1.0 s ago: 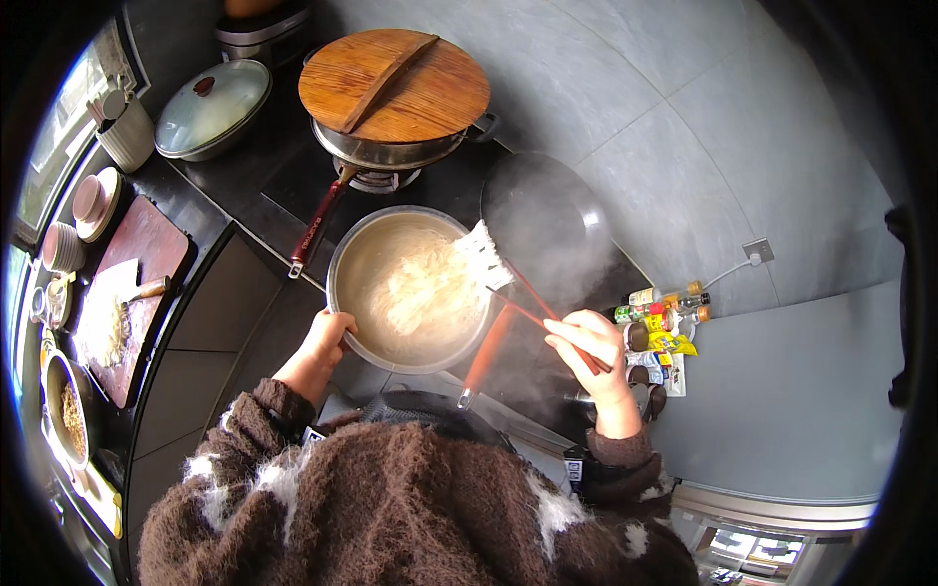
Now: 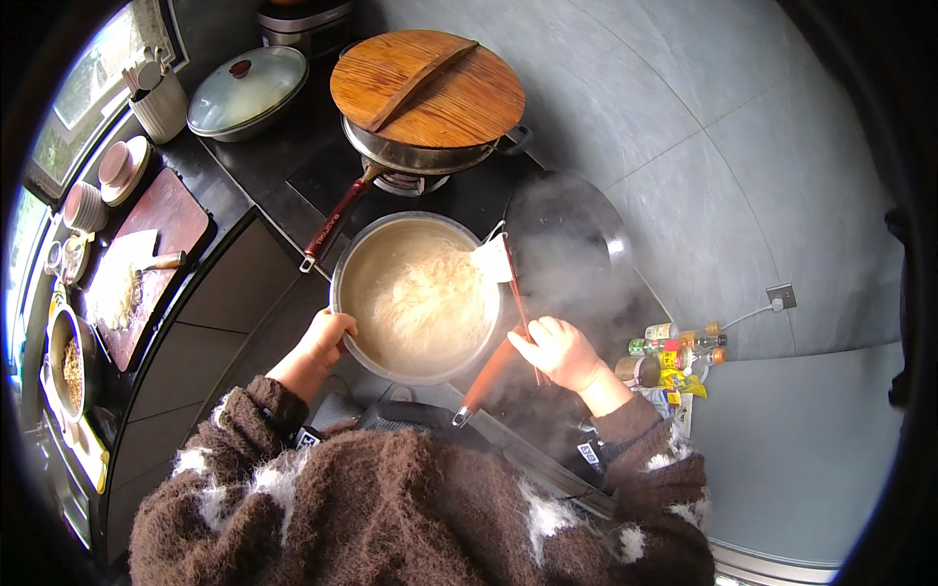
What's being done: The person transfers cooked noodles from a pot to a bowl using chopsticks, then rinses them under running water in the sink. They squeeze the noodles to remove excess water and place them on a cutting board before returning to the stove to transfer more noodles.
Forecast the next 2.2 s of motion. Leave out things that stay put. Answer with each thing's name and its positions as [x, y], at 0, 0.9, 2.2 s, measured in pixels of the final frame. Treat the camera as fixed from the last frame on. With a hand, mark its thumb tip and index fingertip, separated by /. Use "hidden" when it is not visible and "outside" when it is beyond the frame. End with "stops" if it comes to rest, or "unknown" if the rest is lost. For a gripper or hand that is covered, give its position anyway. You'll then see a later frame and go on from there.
pair of red-brown chopsticks: [522, 308] [459, 316] [577, 270]
clump of white noodles: [491, 261] [444, 292] hidden
right hand: [531, 344]/[515, 330] [472, 296]/[467, 306] [606, 266]/[589, 268]

